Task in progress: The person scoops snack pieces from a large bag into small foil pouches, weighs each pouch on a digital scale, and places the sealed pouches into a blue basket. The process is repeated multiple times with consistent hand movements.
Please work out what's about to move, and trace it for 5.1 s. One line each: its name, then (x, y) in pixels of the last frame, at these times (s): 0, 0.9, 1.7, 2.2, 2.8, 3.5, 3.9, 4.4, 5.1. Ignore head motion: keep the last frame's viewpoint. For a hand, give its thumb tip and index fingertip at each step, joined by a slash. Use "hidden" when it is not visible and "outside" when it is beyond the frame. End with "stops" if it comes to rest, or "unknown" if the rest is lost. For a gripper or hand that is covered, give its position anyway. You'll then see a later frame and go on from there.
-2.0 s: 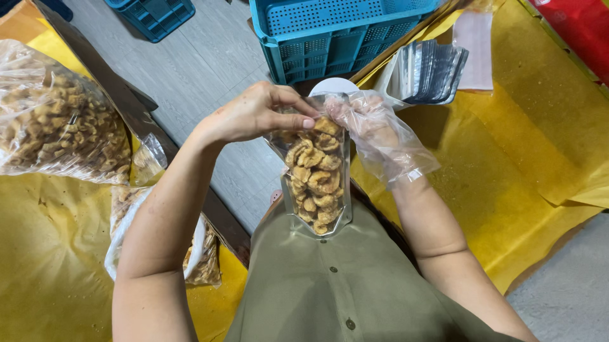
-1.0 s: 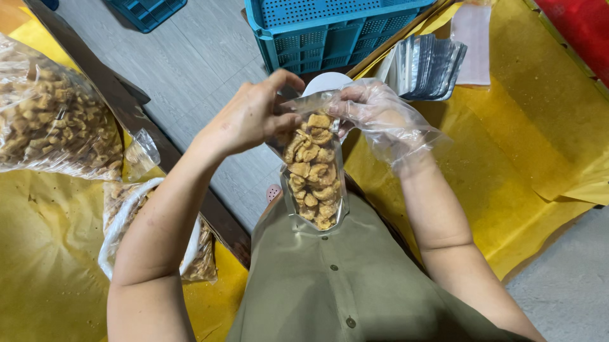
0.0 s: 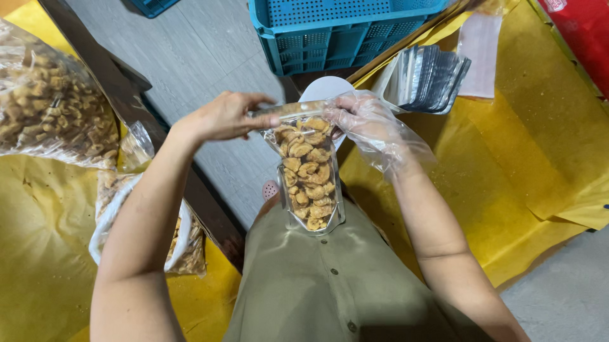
clear-front foil snack pouch: (306, 166) (369, 3) (338, 61) hidden hidden hidden hidden hidden hidden
clear-front foil snack pouch: hidden hidden hidden hidden (407, 83) (264, 82) (172, 202) (129, 238) (111, 263)
left hand: (277, 120)/(276, 103) outside (359, 45)/(358, 47) (378, 3)/(365, 18) (401, 92)/(395, 75) (248, 105)/(249, 112) (188, 199)/(186, 202) (149, 250)/(144, 241) (143, 275)/(106, 280)
right hand: (326, 116)/(329, 112) outside (383, 24)/(378, 11) outside (453, 53)/(452, 45) (293, 70)/(287, 67) (154, 212)/(170, 210) (144, 245)/(153, 243) (116, 268)/(120, 260)

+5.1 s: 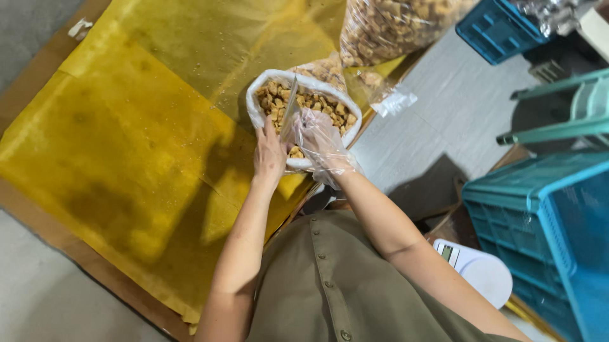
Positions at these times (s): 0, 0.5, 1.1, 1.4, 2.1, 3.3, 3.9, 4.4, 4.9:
clear-front foil snack pouch: (290, 112) (287, 114) (292, 110) (286, 114) (283, 115) (288, 124) (243, 108) (239, 113) (246, 112)
left hand: (280, 140)/(270, 111) (253, 136)/(250, 138) (242, 144)/(241, 137) (241, 141)/(246, 137) (249, 145)/(245, 138) (272, 136)/(273, 130) (232, 124)/(229, 99) (230, 126)/(226, 101) (235, 128)/(232, 103)
right hand: (295, 123)/(298, 121) (328, 99)/(324, 88) (335, 99)/(332, 93) (329, 100)/(325, 97) (322, 101)/(319, 97) (294, 130)/(289, 119) (298, 157)/(281, 124) (292, 155)/(277, 136) (291, 153)/(279, 140)

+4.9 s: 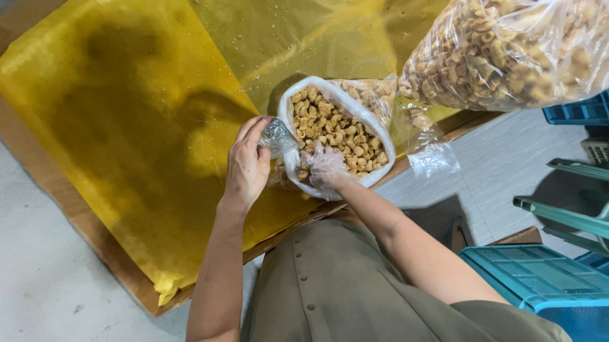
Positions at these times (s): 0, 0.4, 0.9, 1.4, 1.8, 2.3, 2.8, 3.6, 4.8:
clear-front foil snack pouch: (278, 137) (278, 142) (313, 152) (345, 160) (331, 155) (316, 152) (303, 148) (300, 152) (347, 152)
left hand: (259, 151)/(265, 121) (262, 154)/(268, 123) (303, 161)/(302, 133) (342, 177)/(330, 143) (342, 176)/(325, 145) (310, 168)/(303, 135) (298, 162)/(290, 131) (296, 165)/(289, 133) (351, 163)/(337, 127)
right hand: (309, 173)/(299, 152) (315, 170)/(300, 150) (342, 148)/(346, 130) (371, 163)/(374, 153) (330, 163)/(337, 154) (359, 142)/(363, 140) (327, 189)/(331, 154) (336, 181)/(333, 155) (367, 139)/(382, 131)

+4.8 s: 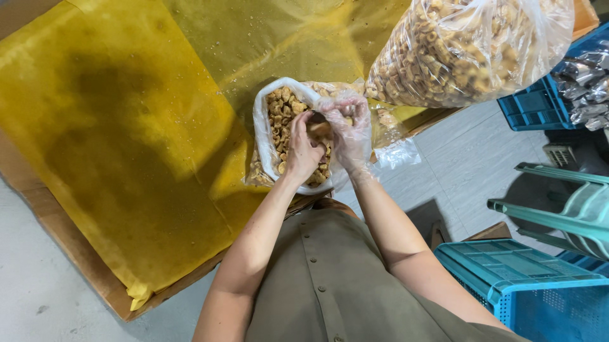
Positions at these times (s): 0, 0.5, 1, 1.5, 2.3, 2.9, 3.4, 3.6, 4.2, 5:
clear-front foil snack pouch: (319, 131) (309, 131) (292, 133) (299, 139) (293, 129) (282, 131) (306, 128) (310, 133) (300, 134) (300, 130)
open white-rimmed bag of snack pieces: (300, 133) (300, 133) (308, 129) (301, 120) (312, 125) stops
left hand: (323, 142)/(309, 108) (298, 153)/(300, 124) (282, 146)/(283, 120) (285, 149)/(289, 119) (283, 143)/(284, 110) (274, 147)/(277, 115) (297, 143)/(300, 112) (303, 147)/(303, 115) (287, 146)/(295, 120) (289, 143)/(294, 114)
right hand: (331, 109)/(344, 102) (363, 95)/(376, 89) (329, 112)/(330, 108) (346, 93)/(338, 82) (318, 116)/(324, 97) (315, 126)/(309, 107) (347, 108)/(350, 99) (331, 110)/(333, 98) (326, 139)/(335, 121) (328, 117)/(327, 106)

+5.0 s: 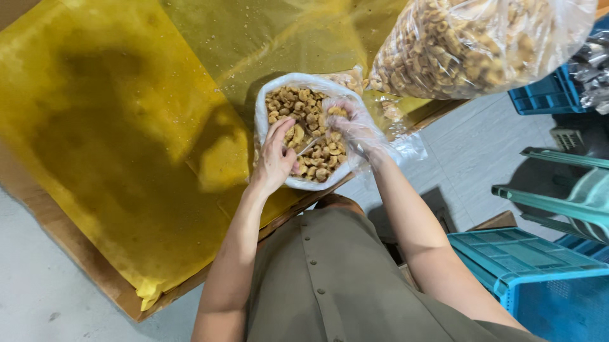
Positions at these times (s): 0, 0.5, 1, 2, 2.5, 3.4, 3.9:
clear-front foil snack pouch: (300, 138) (318, 139) (296, 137) (540, 325) outside outside outside
left hand: (289, 152)/(293, 121) (306, 146)/(312, 121) (282, 144)/(290, 119) (530, 314)/(560, 320) outside outside outside
right hand: (329, 122)/(327, 111) (348, 124)/(353, 100) (355, 117)/(360, 101) outside outside outside outside

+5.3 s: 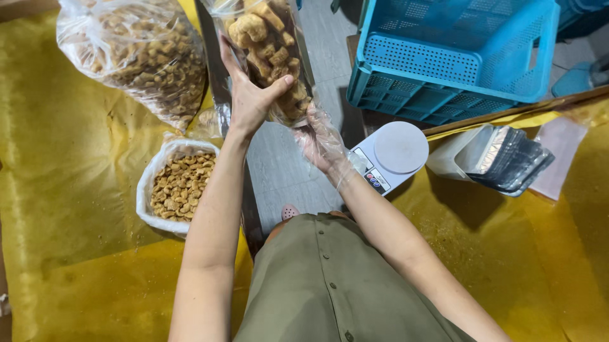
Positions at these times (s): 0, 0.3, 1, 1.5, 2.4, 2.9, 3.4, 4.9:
clear-front foil snack pouch: (268, 57) (269, 63) (281, 59) (289, 84) (334, 169) (335, 168) (349, 165) (447, 80)
left hand: (294, 83)/(214, 33) (289, 93)/(232, 43) (300, 86)/(221, 14) (291, 69)/(272, 45) (331, 126)/(333, 111) (356, 113)/(347, 115) (333, 111)/(318, 109) (467, 79)/(472, 72)
right hand: (313, 115)/(301, 107) (318, 81)/(317, 72) (321, 58)/(306, 60) (321, 83)/(314, 78) (361, 122)/(359, 118) (361, 120)/(358, 113) (387, 120)/(386, 123) (505, 42)/(508, 32)

